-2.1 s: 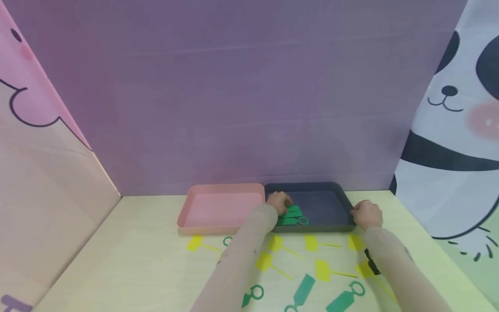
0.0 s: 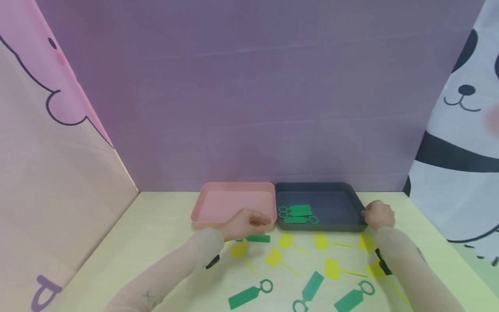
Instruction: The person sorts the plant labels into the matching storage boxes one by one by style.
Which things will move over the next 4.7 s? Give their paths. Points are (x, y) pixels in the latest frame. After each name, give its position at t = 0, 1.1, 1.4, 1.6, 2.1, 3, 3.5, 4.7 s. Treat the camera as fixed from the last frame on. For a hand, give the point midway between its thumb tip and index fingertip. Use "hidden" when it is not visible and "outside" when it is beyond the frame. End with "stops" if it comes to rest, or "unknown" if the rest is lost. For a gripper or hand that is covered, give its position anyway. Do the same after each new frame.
green ring-top plant label: (256, 238) (259, 237) (261, 237) (261, 238) (265, 240) (278, 234) (293, 225) (310, 193)
left hand: (271, 225) (267, 238) (267, 237) (267, 237) (272, 241) (283, 235) (297, 225) (314, 193)

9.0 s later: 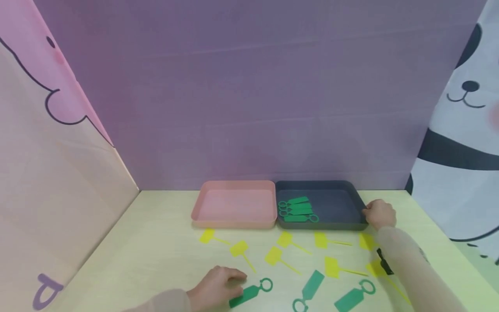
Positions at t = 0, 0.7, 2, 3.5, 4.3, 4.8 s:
green ring-top plant label: (249, 294) (250, 292) (253, 292) (284, 241) (299, 218) (306, 200)
left hand: (248, 285) (260, 294) (259, 296) (290, 248) (303, 223) (308, 201)

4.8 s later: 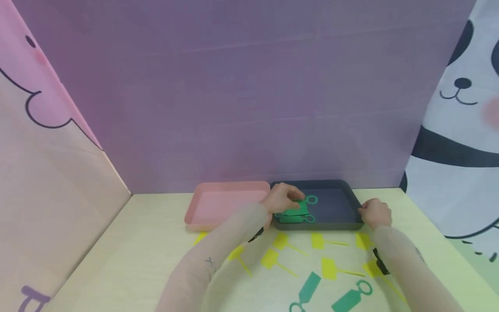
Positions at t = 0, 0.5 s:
green ring-top plant label: (301, 202) (304, 183)
left hand: (304, 202) (309, 185)

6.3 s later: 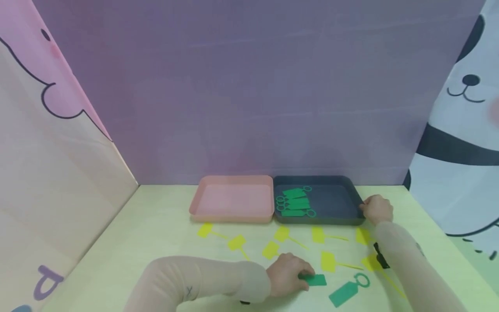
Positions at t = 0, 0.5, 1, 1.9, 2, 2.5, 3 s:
green ring-top plant label: (311, 280) (312, 282) (314, 281) (317, 245) (318, 239) (317, 215) (322, 209)
left hand: (314, 282) (313, 282) (315, 281) (318, 246) (319, 240) (319, 215) (324, 209)

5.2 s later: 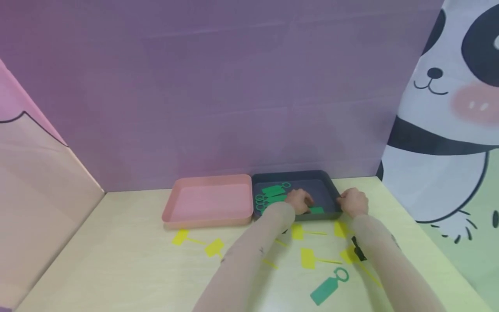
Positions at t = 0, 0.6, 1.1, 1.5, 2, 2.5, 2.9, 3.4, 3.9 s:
left hand: (313, 208) (309, 202) (310, 226) (314, 260) (328, 281) (336, 292) (332, 285) stops

